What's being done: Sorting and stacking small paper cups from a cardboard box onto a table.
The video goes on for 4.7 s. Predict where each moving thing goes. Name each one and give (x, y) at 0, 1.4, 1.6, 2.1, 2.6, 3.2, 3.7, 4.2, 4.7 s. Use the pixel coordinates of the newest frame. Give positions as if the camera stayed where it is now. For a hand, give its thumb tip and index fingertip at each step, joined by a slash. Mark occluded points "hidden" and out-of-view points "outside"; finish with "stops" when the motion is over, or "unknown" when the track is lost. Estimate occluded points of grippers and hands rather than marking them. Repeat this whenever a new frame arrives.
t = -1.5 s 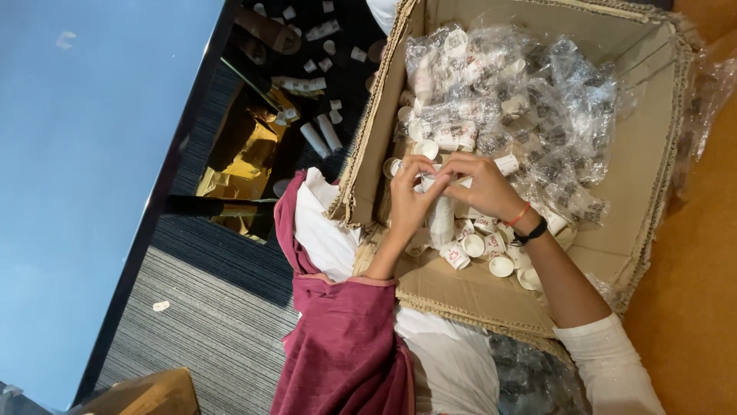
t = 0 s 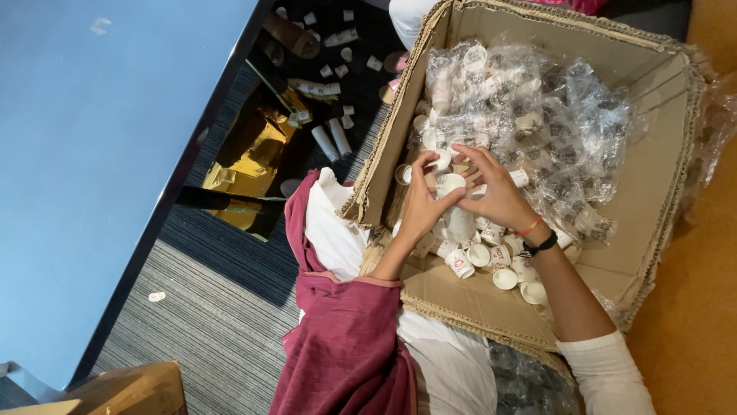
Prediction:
tall stack of paper cups in plastic wrap: (455, 202) (194, 153) (41, 196) (84, 192) stops
heap of clear printed plastic wrappers: (547, 121) (547, 121) (547, 121) (547, 121) (547, 121) (563, 125) (555, 154) (561, 137) (585, 103)
left hand: (464, 191)/(433, 152) (251, 145)/(222, 125) (105, 168)/(74, 182) (142, 169)/(64, 207) (497, 183)/(488, 129) (460, 177)/(452, 149) (460, 172)/(448, 173) (450, 173)/(462, 157) (446, 145)/(444, 128)
right hand: (455, 202)/(453, 147) (501, 148)/(504, 125) (506, 141)/(510, 117) (477, 182)/(476, 153) (490, 191)/(483, 185) (547, 173)/(570, 149) (549, 167)/(559, 152) (485, 161)/(471, 138) (494, 111)/(486, 105)

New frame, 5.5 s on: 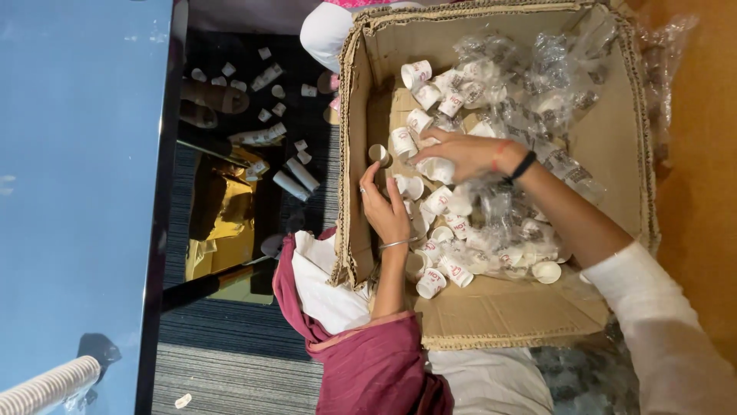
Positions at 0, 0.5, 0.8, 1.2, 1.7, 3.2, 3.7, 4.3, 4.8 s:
stack of nested white paper cups: hidden hidden hidden hidden hidden (415, 194) (422, 195) (434, 211) (425, 202)
heap of clear printed plastic wrappers: (524, 144) (537, 121) (542, 106) (532, 102) (555, 128) stops
small white paper cup: hidden hidden hidden hidden (464, 131) (453, 127) (460, 142) (444, 209) hidden
left hand: (389, 178)/(376, 163) (390, 177)/(377, 164) (389, 175)/(377, 162) (391, 174)/(380, 161) (388, 178)/(377, 165) (428, 190)/(417, 178) (438, 201)/(418, 174) (447, 223)/(441, 192) (430, 206)/(419, 194)
right hand: (460, 185)/(417, 166) (517, 160)/(497, 129) (534, 95)/(525, 84) (503, 136)/(499, 119) (449, 215)/(433, 204) (459, 129)/(455, 111) (474, 142)/(465, 132) (445, 197)/(451, 183) (464, 172)/(467, 166)

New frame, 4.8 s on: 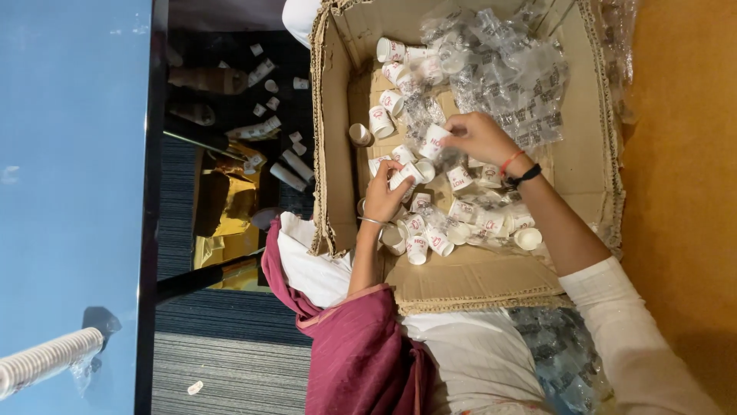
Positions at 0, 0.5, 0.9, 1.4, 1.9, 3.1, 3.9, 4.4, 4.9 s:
stack of nested white paper cups: (408, 176) (384, 172) (376, 172) (372, 170) (375, 171) (387, 170) (404, 172) stops
crumpled clear plastic wrapper: (489, 213) (469, 205) (458, 104) (418, 62) stops
small white paper cup: hidden hidden hidden hidden hidden hidden (446, 197) (444, 137) (414, 165)
left hand: (412, 179)/(402, 169) (396, 167)/(385, 153) (385, 163)/(372, 152) (380, 162)/(369, 152) (382, 161)/(372, 151) (385, 162)/(385, 153) (415, 181)/(400, 153) (420, 187)/(405, 154) (416, 186)/(406, 155)
right hand: (443, 145)/(447, 139) (438, 205)/(433, 180) (459, 115)/(455, 108) (437, 227)/(427, 217) (426, 245)/(405, 238) (411, 229)/(393, 228) (455, 186)/(401, 160) (449, 131)/(434, 119) (422, 166)/(413, 128)

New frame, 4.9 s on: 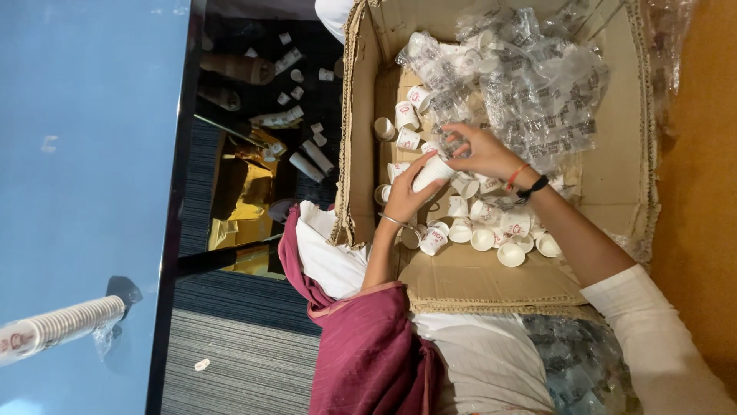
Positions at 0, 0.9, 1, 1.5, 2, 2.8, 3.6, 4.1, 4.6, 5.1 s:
stack of nested white paper cups: (432, 174) (397, 174) (412, 179) (436, 193) (383, 177) (414, 191) (416, 193) (410, 199) (393, 187) (390, 187)
small white paper cup: (407, 116) (434, 127) (450, 140) (450, 158) hidden hidden hidden hidden hidden hidden
small white paper cup: hidden hidden hidden hidden (431, 196) (425, 156) (427, 156) (421, 166) hidden hidden
left hand: (442, 186)/(434, 154) (400, 168)/(389, 144) (419, 180)/(408, 152) (448, 200)/(442, 156) (369, 162)/(379, 147) (420, 182)/(412, 150) (425, 184)/(417, 151) (423, 188)/(414, 149) (392, 167)/(380, 139) (387, 166)/(380, 142)
right hand: (448, 166)/(442, 127) (449, 130)/(428, 119) (462, 134)/(439, 123) (449, 164)/(449, 146) (439, 190)/(431, 185) (436, 155)/(439, 167) (440, 151)/(439, 161) (433, 167)/(443, 181) (438, 218)/(427, 212) (442, 240)/(434, 236)

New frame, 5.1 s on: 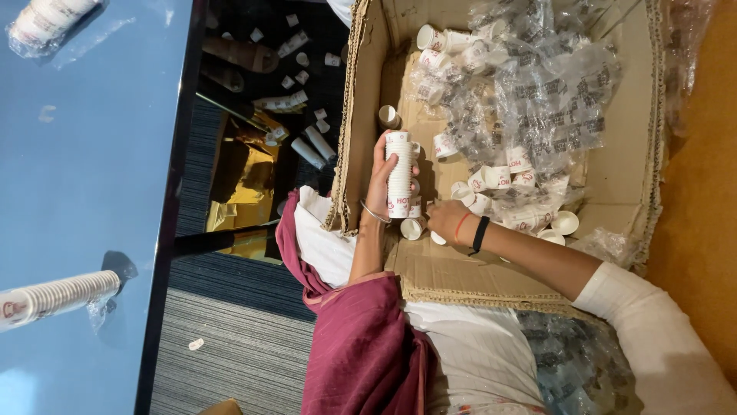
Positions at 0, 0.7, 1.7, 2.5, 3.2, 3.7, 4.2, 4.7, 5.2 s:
stack of nested white paper cups: (398, 175) (421, 191) (423, 189) (429, 171) (531, 85) (527, 81) (530, 79) (530, 74) (547, 58)
clear plastic sleeve: hidden hidden hidden hidden (433, 110) (410, 136) (441, 110) (443, 128) (423, 119)
small white paper cup: (439, 234) (467, 121) (446, 154) hidden hidden hidden hidden hidden hidden
left hand: (396, 154)/(390, 128) (430, 178)/(434, 142) (431, 177)/(430, 143) (431, 141)/(424, 125) (446, 135)/(445, 123) (441, 126)/(439, 112) (458, 98)/(451, 93) (445, 122)/(460, 130) (427, 126)/(450, 136)
right hand: (447, 233)/(439, 228) (463, 139)/(458, 112) (461, 162)/(431, 127) (423, 195)/(445, 121) (513, 109)/(574, 30) (507, 108)/(569, 24) (506, 107)/(577, 22) (506, 100)/(582, 19) (516, 88)/(609, 15)

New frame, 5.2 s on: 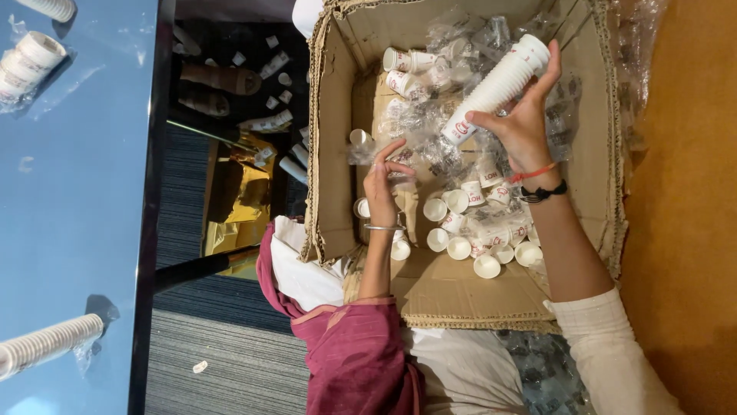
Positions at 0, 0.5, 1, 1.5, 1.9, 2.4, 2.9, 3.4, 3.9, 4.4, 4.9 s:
stack of nested white paper cups: (495, 90) (479, 98) (459, 113) (435, 131) (405, 145) (377, 164) (420, 202) (413, 186) (395, 188) (391, 184) (392, 180)
clear plastic sleeve: (380, 156) (386, 177) (379, 183) (371, 174) (366, 164) (377, 164) (419, 197) (414, 180) (394, 185) (391, 182) (392, 179)
left hand: (384, 163)/(409, 171) (403, 177)/(391, 149) (398, 169)/(389, 146) (408, 176)/(386, 135) (402, 170)/(378, 131) (423, 182)/(414, 140) (390, 171)/(380, 145) (432, 197)/(408, 157) (409, 191)/(392, 162) (404, 191)/(389, 154) (402, 190)/(385, 154)
right hand: (468, 121)/(549, 47) (452, 126)/(533, 52) (429, 143)/(517, 76) (413, 160)/(467, 121) (410, 164)/(421, 144) (436, 181)/(431, 178) (413, 172)/(401, 165) (411, 168)/(416, 138) (398, 181)/(387, 160) (397, 186)/(396, 174) (390, 191)/(392, 176)

